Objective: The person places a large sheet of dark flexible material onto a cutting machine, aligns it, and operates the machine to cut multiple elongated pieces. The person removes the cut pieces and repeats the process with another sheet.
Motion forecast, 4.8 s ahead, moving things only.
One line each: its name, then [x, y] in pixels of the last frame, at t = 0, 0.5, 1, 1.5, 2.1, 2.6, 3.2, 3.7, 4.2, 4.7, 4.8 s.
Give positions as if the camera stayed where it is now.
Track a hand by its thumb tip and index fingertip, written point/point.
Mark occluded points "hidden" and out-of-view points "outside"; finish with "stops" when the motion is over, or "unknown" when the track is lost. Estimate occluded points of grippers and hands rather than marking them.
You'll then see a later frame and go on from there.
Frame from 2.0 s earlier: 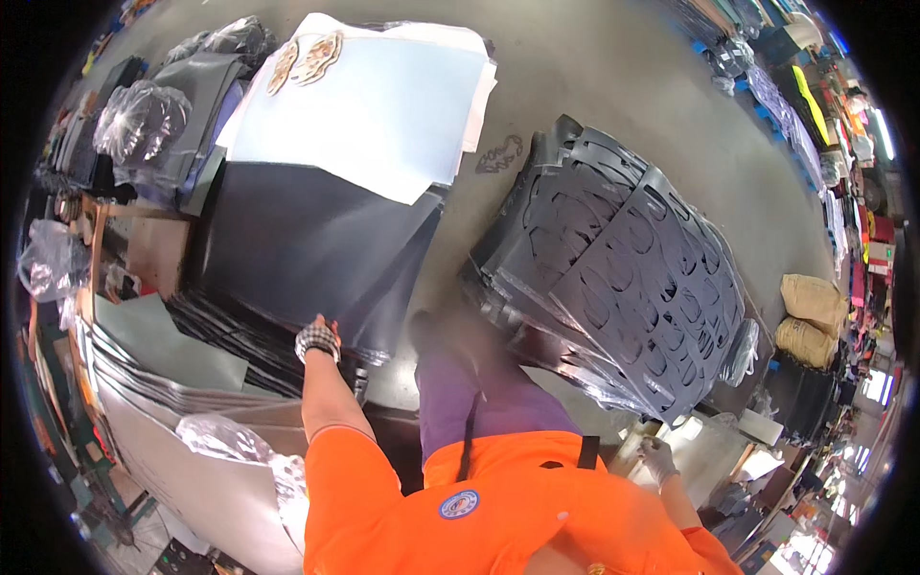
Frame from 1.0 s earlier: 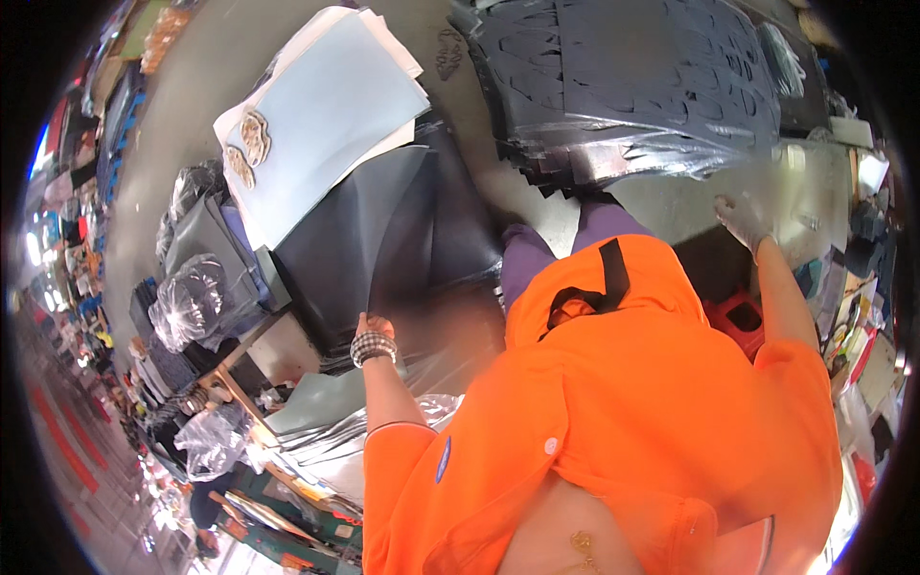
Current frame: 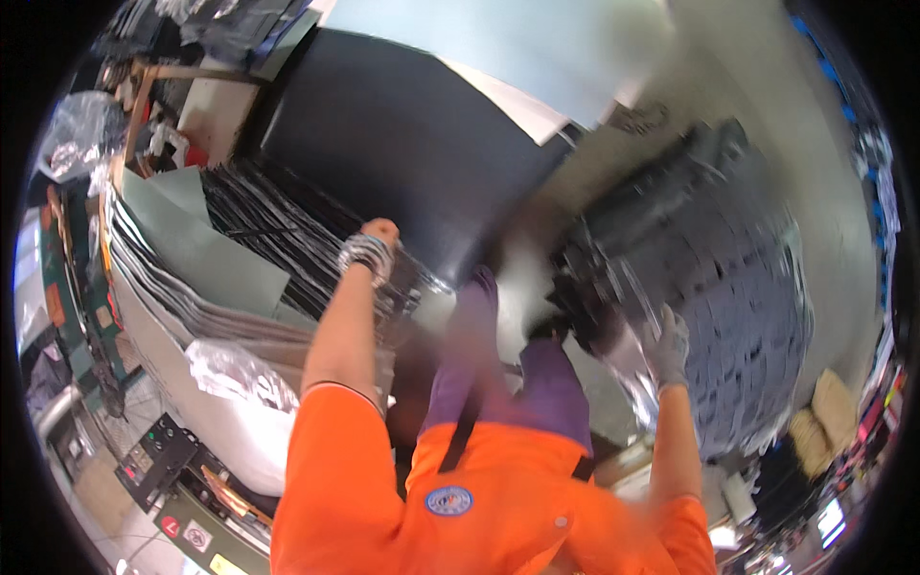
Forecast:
large dark rubber sheet: [402, 151] [402, 151] [401, 165] [396, 155] [405, 153] [430, 146] [430, 170] [435, 162] [452, 152] [512, 112] [547, 151]
large dark rubber sheet: hidden hidden hidden hidden [316, 146] [316, 146] [332, 140] [331, 145] [331, 140] [405, 187] [437, 165]
left hand: [390, 230]/[388, 234] [355, 192]/[351, 192] [285, 152]/[274, 164] [272, 143]/[270, 163] [356, 143]/[352, 146] [440, 171]/[431, 165] [294, 153]/[282, 166] [279, 148]/[277, 175] [345, 140]/[338, 133] [364, 233]/[370, 245] [377, 258]/[377, 272]
right hand: [649, 323]/[664, 305] [439, 143]/[444, 121] [406, 109]/[403, 82] [411, 112]/[407, 84] [407, 108]/[404, 83] [402, 80]/[408, 80] [436, 96]/[444, 85] [431, 94]/[441, 83] [434, 89]/[440, 80] [466, 161]/[486, 187] [501, 195]/[516, 221]

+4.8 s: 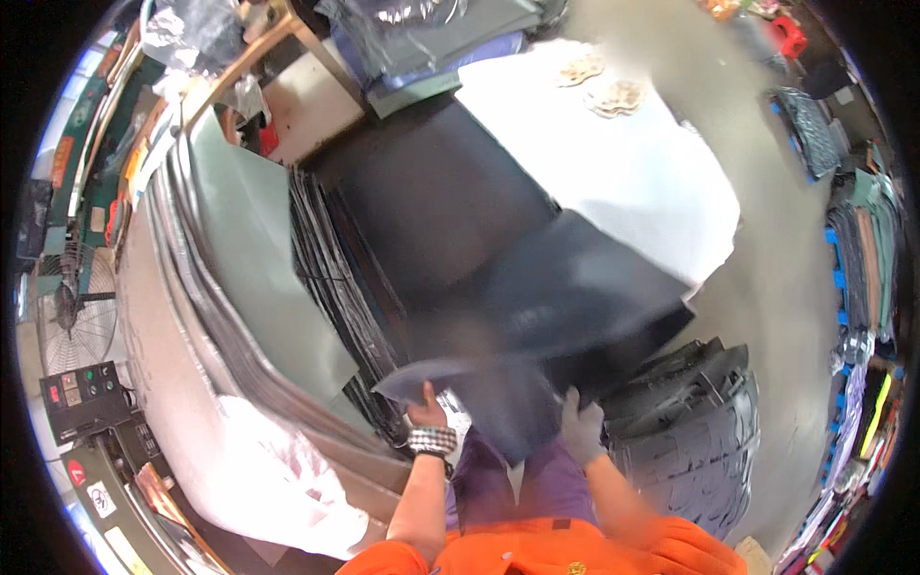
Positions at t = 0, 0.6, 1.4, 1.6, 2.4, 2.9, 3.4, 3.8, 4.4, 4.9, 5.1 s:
large dark rubber sheet: [597, 338] [695, 503] [466, 515] [288, 538] [386, 560] outside outside hidden outside outside outside
large dark rubber sheet: [503, 309] [544, 300] [119, 351] [124, 353] [169, 344] [221, 370] stops
left hand: [427, 377]/[413, 383] [177, 228]/[184, 242] unknown
right hand: [570, 385]/[566, 403] [781, 566]/[777, 547] unknown

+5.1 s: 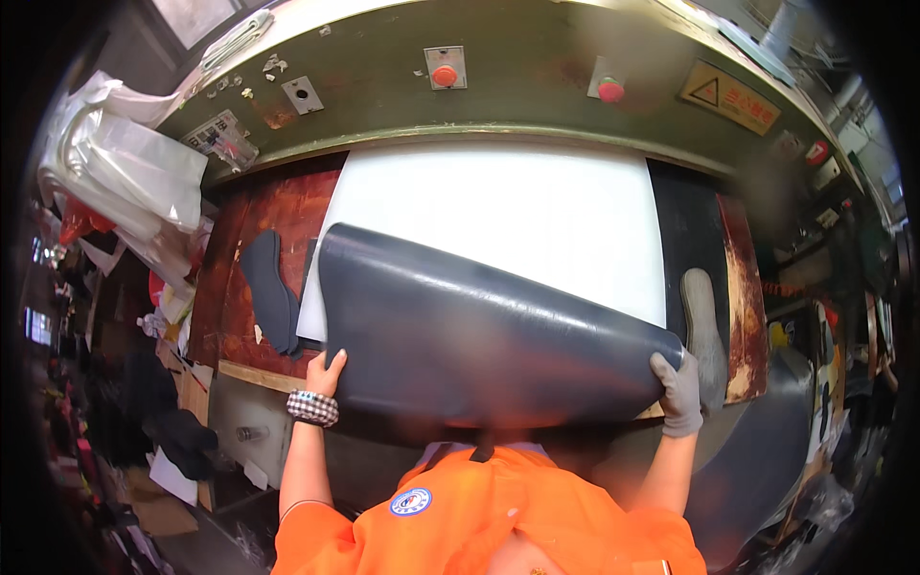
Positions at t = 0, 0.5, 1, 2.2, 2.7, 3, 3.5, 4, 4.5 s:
large dark rubber sheet: [482, 338] [646, 331] [575, 368] [501, 332] [488, 279] [463, 278] [490, 274] [487, 264] [470, 214]
sole-shaped cutting die: [703, 333] [703, 333] [703, 333] [703, 333] [703, 333] [703, 333] [703, 333] [703, 334] [516, 250]
left hand: [342, 353]/[344, 351] [423, 267]/[408, 228] [322, 204]/[288, 199] [370, 373]/[368, 389] [351, 288]/[337, 285] [348, 365]/[330, 358] [368, 299]/[355, 269] [408, 297]/[392, 271] [362, 310]/[354, 285]
right hand: [655, 357]/[650, 344] [789, 415]/[807, 387] [740, 420]/[740, 410] [697, 344]/[695, 336] [660, 256]/[670, 255] [636, 363]/[645, 365] [667, 304]/[683, 298] [694, 357]/[717, 329] [521, 294]/[533, 254]

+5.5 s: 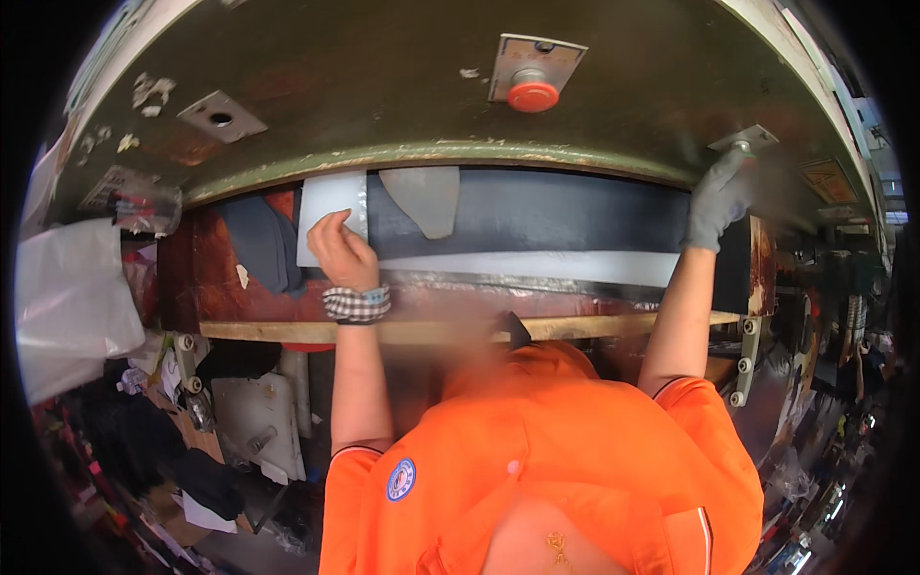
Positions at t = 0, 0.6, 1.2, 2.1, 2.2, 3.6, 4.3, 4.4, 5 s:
sole-shaped cutting die: [423, 197] [417, 212] [411, 227] [497, 226] [497, 221] [486, 220] [553, 254] [553, 241] [570, 164]
red-brown wooden sliding tray: [474, 273] [483, 239] [484, 300] [492, 297] [492, 297] [504, 303] [502, 316] [502, 316] [504, 237]
left hand: [344, 232]/[346, 212] [389, 231]/[388, 233] [364, 285]/[357, 268] [364, 276]/[361, 258] [362, 263]/[359, 246] [398, 309]/[396, 302] [399, 325]/[394, 294] [393, 303]/[390, 272] [421, 232]/[422, 228]
right hand: [723, 142]/[767, 165] [608, 244]/[610, 235] [419, 289]/[445, 212] [518, 273]/[571, 201] [554, 235]/[618, 181] [486, 279]/[520, 214] [543, 340]/[583, 277] [541, 318]/[582, 251] [692, 124]/[759, 152]

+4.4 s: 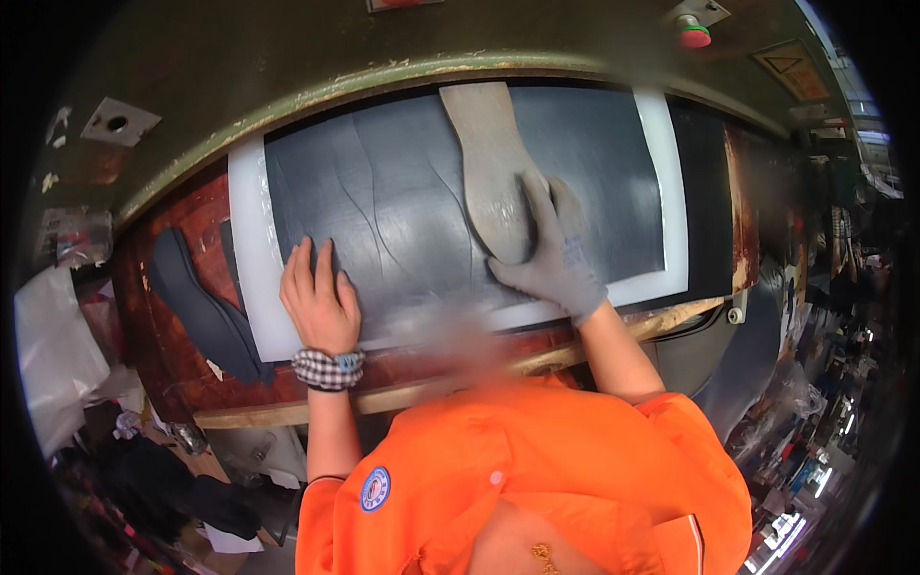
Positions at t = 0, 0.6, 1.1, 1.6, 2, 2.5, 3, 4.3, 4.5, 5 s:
large dark rubber sheet: [453, 204] [453, 204] [453, 204] [453, 204] [453, 221] [463, 202] [456, 125] [456, 125] [460, 223] [468, 221]
sole-shaped cutting die: [493, 170] [494, 81] [494, 81] [486, 140] [529, 193] [561, 152] [558, 81] [569, 165] [611, 218] [602, 156]
red-brown wooden sliding tray: [453, 259] [445, 181] [446, 175] [452, 245] [461, 257] [461, 257] [467, 192] [534, 248] stops
left hand: [337, 276]/[325, 244] [350, 194]/[351, 190] [349, 192]/[345, 200] [354, 277]/[350, 280] [360, 312]/[347, 278] [334, 265]/[324, 232] [363, 204]/[362, 185] [358, 284]/[344, 257] [355, 321]/[340, 283] [341, 307]/[328, 269]
right hand: [499, 258]/[528, 173] [626, 16]/[712, 42] [556, 178]/[560, 157] [496, 203]/[522, 138] [554, 294]/[571, 205] [549, 229]/[595, 160] [606, 24]/[701, 39] [541, 257]/[585, 194] [597, 299]/[617, 224] [578, 234]/[629, 180]

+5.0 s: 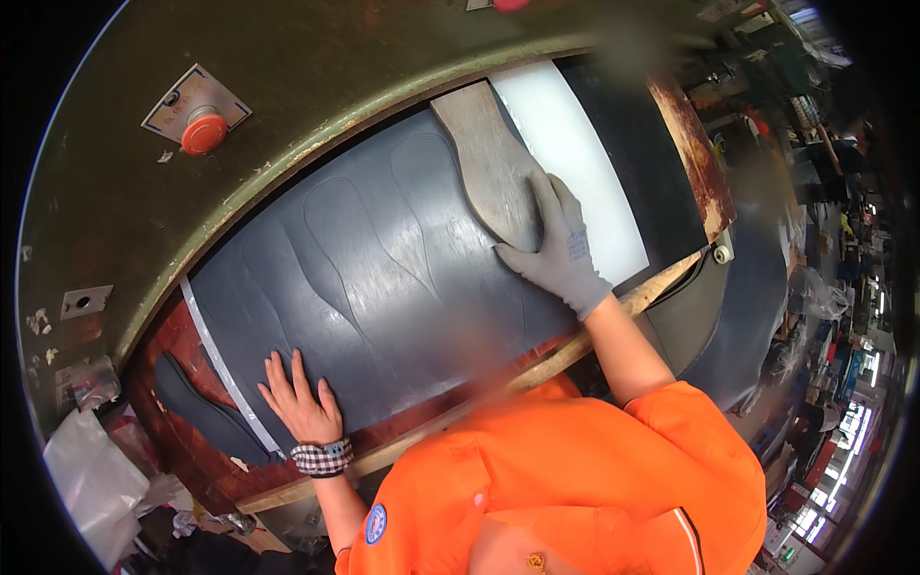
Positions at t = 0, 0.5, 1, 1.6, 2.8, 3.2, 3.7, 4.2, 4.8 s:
large dark rubber sheet: [381, 280] [353, 180] [353, 180] [353, 180] [474, 329] [624, 378] [581, 390] [476, 398] [445, 397]
sole-shaped cutting die: [493, 161] [465, 122] [454, 89] [454, 89] [626, 238] [649, 267] stops
red-brown wooden sliding tray: [424, 295] [397, 249] [404, 237] [394, 229] [441, 295] stops
dark sole-shaped cut piece: hidden hidden hidden hidden [532, 273] [532, 273] [524, 275] [512, 350] [524, 361]
dark sole-shaped cut piece: hidden hidden hidden hidden [487, 329] [487, 329] [487, 329] [497, 337] [507, 345]
left hand: [317, 381]/[294, 352] [267, 311]/[249, 284] [299, 285]/[291, 263] [330, 286]/[320, 274] [471, 459]/[475, 430] [536, 439]/[524, 401] [575, 355]/[568, 302] [547, 418]/[543, 368] [537, 423]/[541, 396]
right hand: [505, 244]/[536, 171] [463, 167]/[507, 105] [438, 14]/outside [522, 164]/[530, 151] [620, 285]/[628, 228] [621, 357]/[633, 330] [605, 366]/[614, 329] [601, 360]/[611, 335] [603, 376]/[618, 358]

